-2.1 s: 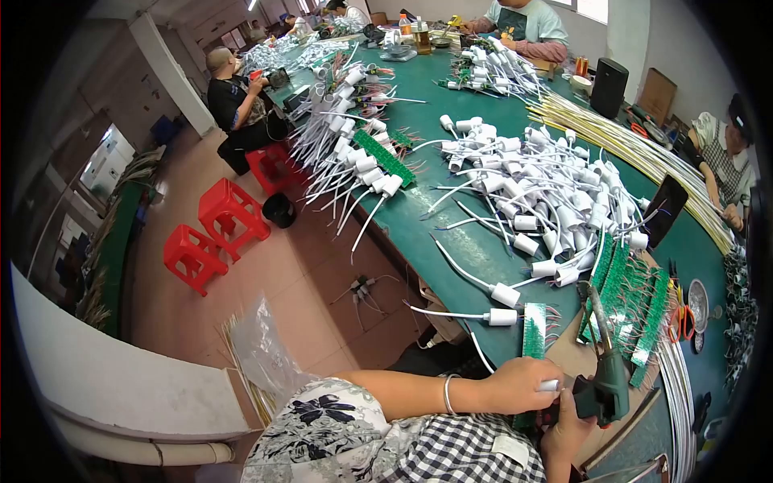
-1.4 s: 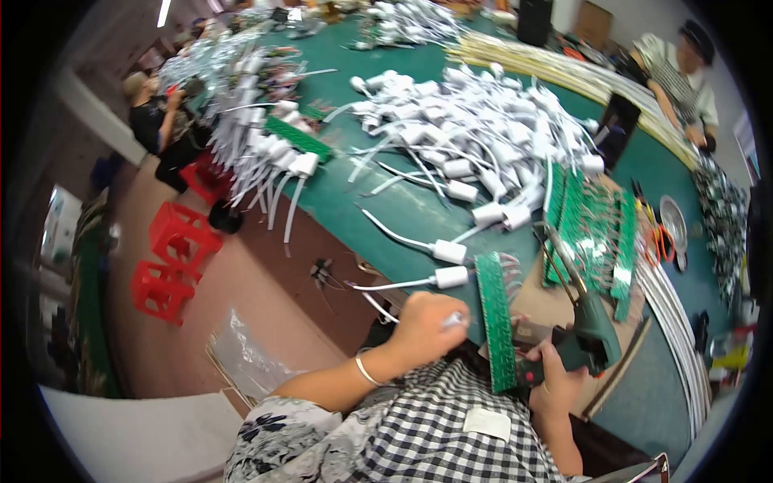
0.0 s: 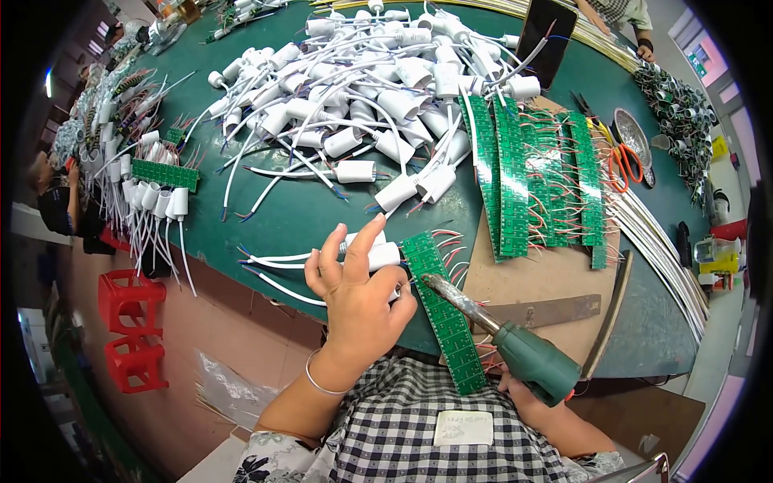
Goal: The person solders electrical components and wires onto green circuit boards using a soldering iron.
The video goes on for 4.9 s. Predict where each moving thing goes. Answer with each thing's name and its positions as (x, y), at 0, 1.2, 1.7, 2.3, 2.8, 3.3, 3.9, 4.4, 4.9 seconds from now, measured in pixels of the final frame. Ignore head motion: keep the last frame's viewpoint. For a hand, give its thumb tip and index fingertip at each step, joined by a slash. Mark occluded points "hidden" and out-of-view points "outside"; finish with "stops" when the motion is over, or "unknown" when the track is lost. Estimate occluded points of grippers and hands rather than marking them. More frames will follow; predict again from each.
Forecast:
green soldering gun: (527, 356) (524, 352) (522, 350) (521, 356) (579, 322) (630, 334) (731, 285) (718, 227) (705, 321)
white wired lamp socket: (383, 255) (387, 253) (390, 250) (392, 251) (406, 244) (395, 245) (373, 242) (383, 243) (376, 267)
white wired lamp socket: (393, 293) (396, 292) (398, 289) (400, 291) hidden hidden (377, 276) (389, 281) (378, 290)
left hand: (401, 289)/(397, 289) (397, 289)/(399, 288) (396, 288)/(398, 286) (399, 289)/(399, 290) (414, 286)/(409, 274) (411, 280)/(405, 274) (386, 277)/(382, 273) (398, 279)/(395, 273) (441, 114)/(442, 104)
right hand: (506, 381)/(502, 363) (506, 372)/(499, 358) (499, 378)/(499, 356) (497, 384)/(498, 363) (550, 354)/(562, 315) (612, 347)/(603, 339) (717, 286)/(721, 269) (707, 233)/(707, 222) (691, 333)/(696, 308)

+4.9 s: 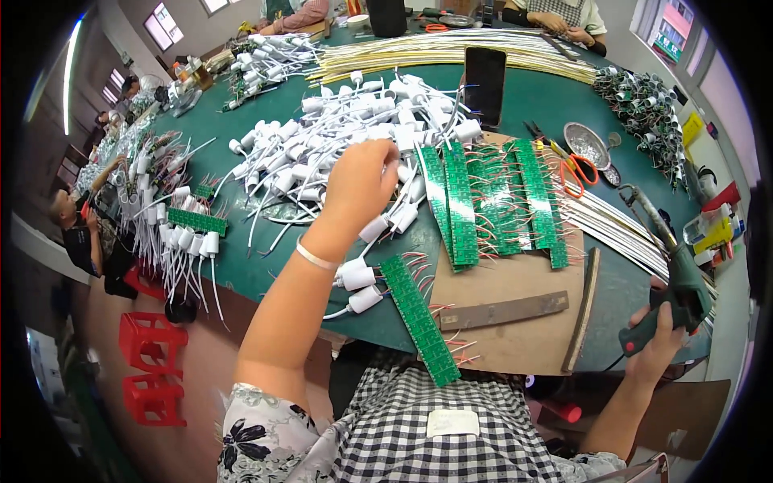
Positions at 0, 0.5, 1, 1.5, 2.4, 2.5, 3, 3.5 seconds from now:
green soldering gun: (682, 287) (672, 291) (577, 307) (472, 321) (473, 318) (468, 318) (509, 304) (516, 365)
white wired lamp socket: (359, 279) (359, 279) (359, 279) (359, 279) (359, 279) (359, 279) (366, 258) (370, 253)
white wired lamp socket: (365, 298) (365, 298) (365, 298) (365, 298) (365, 298) (365, 298) (367, 283) (370, 282)
white wired lamp socket: hidden (388, 101) (386, 336) (430, 360) (404, 355) (392, 351) (375, 320) (377, 314)
left hand: (394, 167)/(394, 160) (408, 110)/(385, 103) (408, 320)/(409, 315) (442, 360)/(440, 352) (424, 349)/(422, 345) (412, 346)/(411, 341) (385, 314)/(385, 309) (387, 311)/(384, 310)
right hand: (667, 303)/(671, 279) (662, 307)/(659, 288) (548, 332)/(552, 316) (441, 355)/(452, 322) (435, 346)/(436, 335) (431, 348)/(432, 336) (463, 333)/(475, 297) (489, 387)/(482, 373)

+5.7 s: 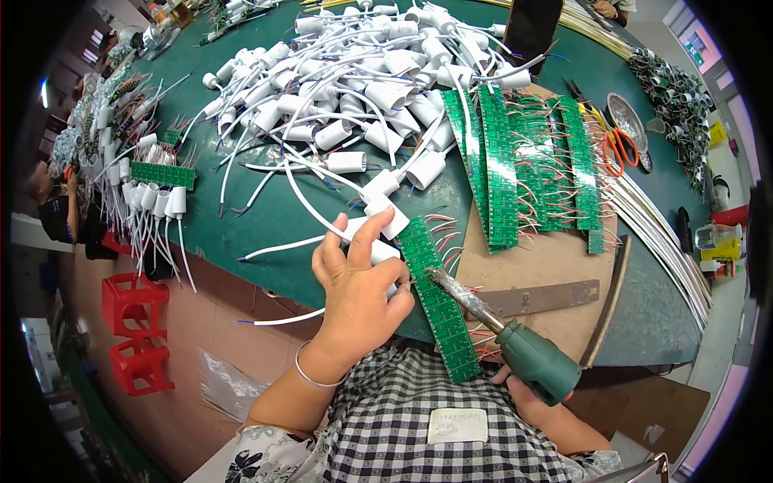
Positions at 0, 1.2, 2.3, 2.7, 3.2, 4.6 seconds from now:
green soldering gun: (533, 357) (522, 358) (624, 293) (613, 300) (610, 291) (629, 281)
left hand: (398, 290)/(396, 287) (398, 285)/(396, 284) (416, 267)/(408, 256) (363, 282)/(358, 267) (381, 81)/(378, 67) (445, 61)/(447, 57)
right hand: (506, 379)/(501, 352) (500, 376)/(495, 361) (598, 298)/(583, 290) (613, 313)/(599, 276) (601, 314)/(594, 279) (618, 301)/(610, 258)

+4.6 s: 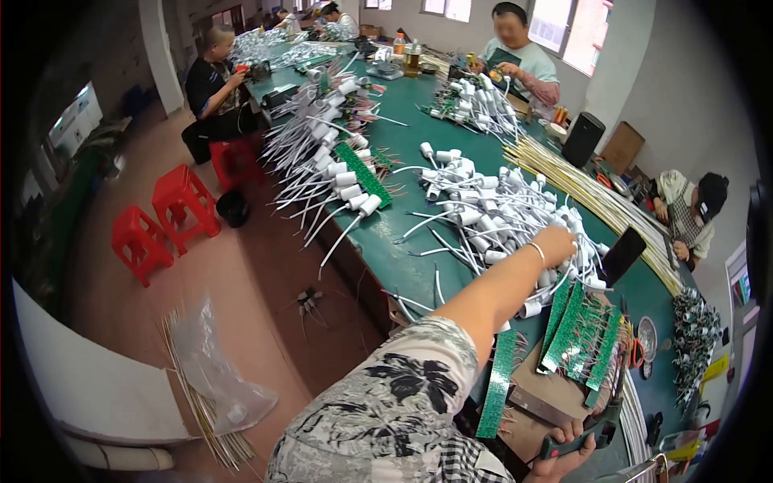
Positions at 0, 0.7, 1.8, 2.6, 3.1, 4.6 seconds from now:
green soldering gun: (603, 425) (603, 411) (578, 427) (561, 420) (557, 421) (499, 471)
white wired lamp socket: (476, 354) (476, 354) (476, 354) (476, 354) (492, 350) (504, 342)
white wired lamp socket: (575, 245) (565, 359) (508, 424) (466, 393) (450, 379) (475, 369)
left hand: (564, 254)/(567, 252) (547, 382)/(546, 370) (518, 429)/(521, 419) (472, 394)/(474, 392) (456, 379)/(456, 375) (471, 372)/(472, 371)
right hand: (591, 435)/(596, 409) (562, 421)/(563, 407) (535, 426)/(558, 410) (516, 429)/(538, 407) (524, 426)/(540, 403) (472, 469)/(479, 456)

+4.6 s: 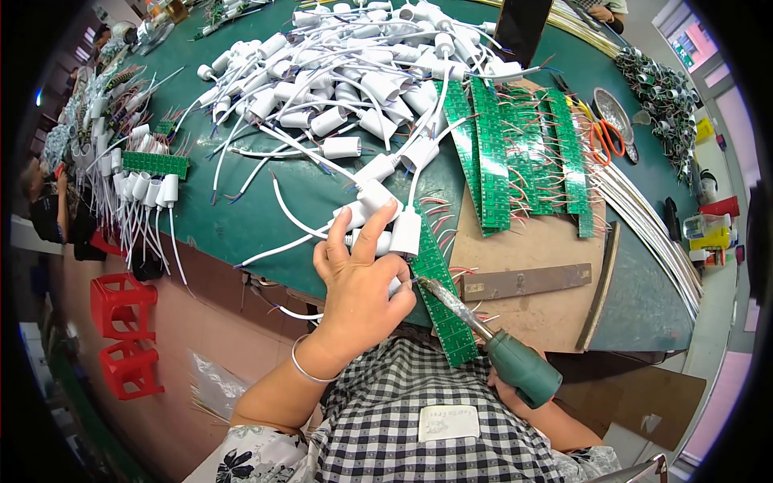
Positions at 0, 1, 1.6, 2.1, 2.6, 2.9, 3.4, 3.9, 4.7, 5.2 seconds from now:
green soldering gun: (518, 365) (535, 361) (555, 333) (586, 308) (583, 320) (576, 323) (578, 332) (574, 339) stops
white wired lamp socket: hidden hidden hidden hidden hidden hidden (354, 86) (419, 296) (331, 329) (300, 310)
right hand: (487, 377)/(484, 359) (493, 373)/(493, 357) (530, 356)/(530, 322) (551, 334)/(545, 312) (565, 338)/(556, 312) (555, 345)/(553, 314) (556, 352)/(556, 319) (548, 359)/(540, 325) stops

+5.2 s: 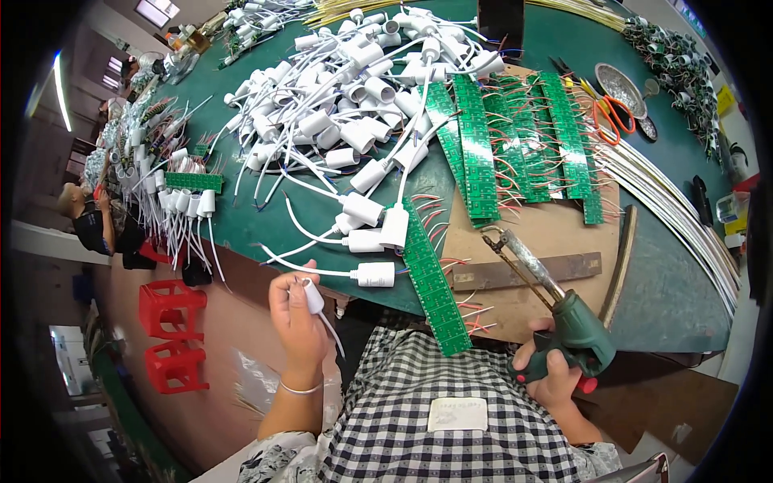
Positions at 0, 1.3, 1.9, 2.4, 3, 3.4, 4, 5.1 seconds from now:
green soldering gun: (580, 331) (602, 354) (551, 359) (539, 365) (533, 368) (549, 367) (547, 365) (537, 366)
white wired lamp socket: (376, 274) (415, 253) (419, 247) stops
white wired lamp socket: (310, 296) (477, 161) (395, 295) stops
left hand: (294, 285)/(304, 278) (469, 170)/(462, 166) (407, 295)/(403, 285) stops
right hand: (553, 354)/(551, 314) (573, 373)/(570, 332) (519, 380)/(517, 345) (505, 381)/(506, 363) (499, 373)/(508, 359) (514, 378)/(513, 362) (512, 376)/(513, 360) (506, 378)/(504, 359)

